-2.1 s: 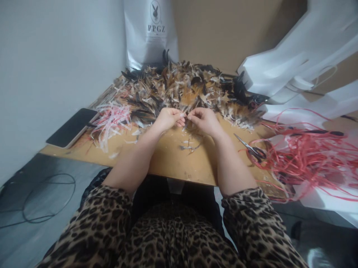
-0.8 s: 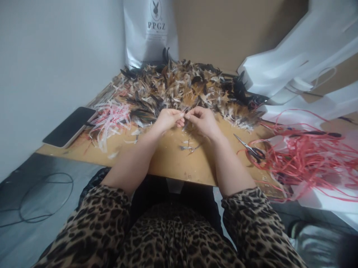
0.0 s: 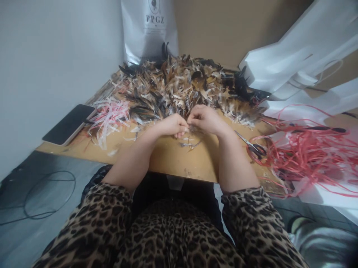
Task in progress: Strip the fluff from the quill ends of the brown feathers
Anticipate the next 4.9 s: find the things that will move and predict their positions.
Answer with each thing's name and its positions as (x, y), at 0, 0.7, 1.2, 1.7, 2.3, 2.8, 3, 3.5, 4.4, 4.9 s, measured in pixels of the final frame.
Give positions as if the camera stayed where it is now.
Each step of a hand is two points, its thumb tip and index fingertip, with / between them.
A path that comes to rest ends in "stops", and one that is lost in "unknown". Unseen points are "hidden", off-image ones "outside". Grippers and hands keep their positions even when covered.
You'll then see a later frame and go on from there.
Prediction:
small bunch of brown feathers: (188, 118) (191, 106) (189, 104) (189, 102) (190, 104) (188, 112) (188, 111) (186, 112) stops
left hand: (188, 129)/(186, 133) (189, 116)/(187, 116) (185, 117)/(182, 119) (186, 111)/(183, 114) (188, 109)/(188, 112) (186, 121)/(184, 119) (186, 122)/(185, 120) (187, 123)/(184, 122) (185, 121)/(182, 120) (185, 121)/(182, 120)
right hand: (188, 120)/(189, 122) (187, 109)/(190, 112) (185, 111)/(188, 112) (185, 111)/(189, 113) (186, 111)/(189, 113) (185, 120)/(190, 123) (185, 119)/(190, 123) (182, 114)/(185, 118) (184, 119)/(186, 121) (183, 120)/(183, 119)

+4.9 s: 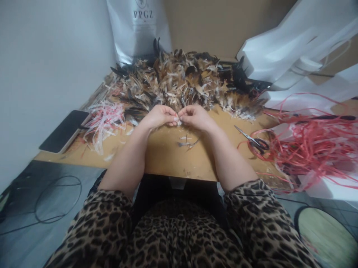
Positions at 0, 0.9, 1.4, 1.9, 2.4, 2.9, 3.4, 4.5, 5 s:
left hand: (181, 120)/(178, 119) (177, 119)/(175, 117) (175, 118)/(174, 116) (176, 118)/(174, 116) (176, 118)/(174, 116) (177, 118)/(175, 114) (178, 120)/(177, 114) (176, 118)/(182, 113) (179, 116)/(184, 112)

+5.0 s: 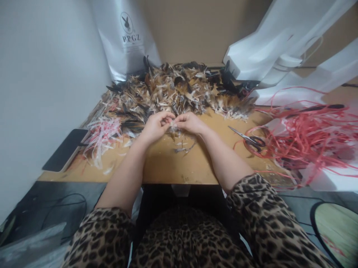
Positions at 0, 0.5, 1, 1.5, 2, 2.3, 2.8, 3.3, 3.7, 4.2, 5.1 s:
small bunch of brown feathers: (174, 121) (172, 119) (170, 120) (171, 120) (172, 121) (173, 122) (172, 120) (171, 119) (173, 117) (173, 116) (173, 109)
left hand: (171, 124)/(175, 119) (167, 122)/(172, 117) (166, 122)/(171, 116) (167, 122)/(172, 117) (170, 121)/(173, 120) (171, 122)/(174, 123) (168, 121)/(170, 123) (168, 120)/(170, 121) (167, 120)/(169, 121) (167, 119)/(166, 120) (172, 117)/(171, 116)
right hand: (173, 126)/(173, 126) (173, 122)/(173, 121) (168, 125)/(171, 120) (172, 123)/(170, 122) (173, 124)/(172, 124) (174, 124)/(174, 125) (174, 121)/(172, 119) (174, 120)/(172, 121) (180, 115)/(178, 117) (179, 113)/(179, 114) (172, 110)/(173, 111)

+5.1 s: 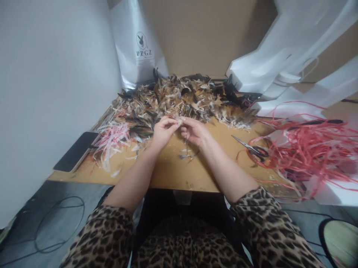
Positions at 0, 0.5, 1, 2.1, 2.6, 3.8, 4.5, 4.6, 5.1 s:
right hand: (181, 118)/(181, 119) (178, 122)/(185, 124) (178, 122)/(182, 123) (180, 126)/(181, 127) (177, 125)/(181, 125) (176, 122)/(182, 126) stops

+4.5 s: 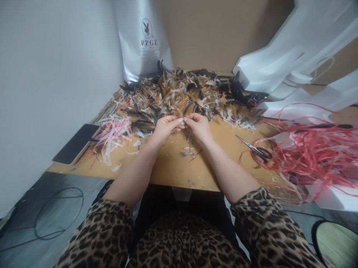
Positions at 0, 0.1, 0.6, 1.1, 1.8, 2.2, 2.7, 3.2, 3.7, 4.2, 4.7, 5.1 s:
small bunch of brown feathers: (182, 110) (182, 110) (182, 110) (180, 109) (178, 112) (213, 96) (242, 111) (245, 112) hidden hidden hidden hidden
left hand: (185, 120)/(181, 121) (184, 120)/(181, 121) (182, 118)/(179, 121) (179, 115)/(177, 120) (180, 117)/(174, 122) (180, 117)/(180, 116) (183, 121)/(182, 120) (182, 119)/(181, 118) (174, 114)/(173, 114) (173, 113)/(173, 114) (186, 127)/(186, 127) (184, 127)/(184, 128)
right hand: (183, 118)/(186, 121) (182, 118)/(186, 122) (181, 117)/(186, 122) (177, 121)/(180, 123) (175, 124)/(179, 126) (206, 105)/(205, 109) (234, 117)/(233, 120) (238, 121)/(237, 121) (230, 118)/(231, 116) (192, 131)/(191, 133) (194, 129)/(191, 130) (194, 126)/(191, 125)

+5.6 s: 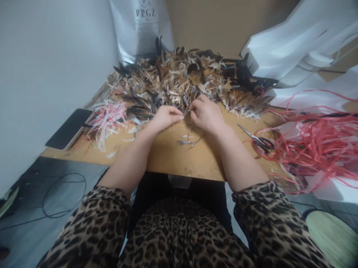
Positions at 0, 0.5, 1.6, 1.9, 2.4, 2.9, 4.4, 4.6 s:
brown feather with pale fluff: (187, 112) (186, 108) (177, 106) (177, 105) (183, 107) (182, 104) (164, 93) (172, 98)
left hand: (185, 118)/(183, 117) (183, 114)/(182, 113) (179, 107)/(178, 108) (179, 106)/(177, 107) (184, 110)/(184, 111) (185, 112)/(184, 112) (167, 96)/(166, 98) (175, 101)/(173, 103)
right hand: (193, 111)/(190, 109) (192, 108)/(189, 108) (194, 111)/(192, 111) (191, 121)/(191, 123) (186, 104)/(189, 106) (183, 105)/(185, 108) (180, 116)/(181, 117) (185, 104)/(188, 105)

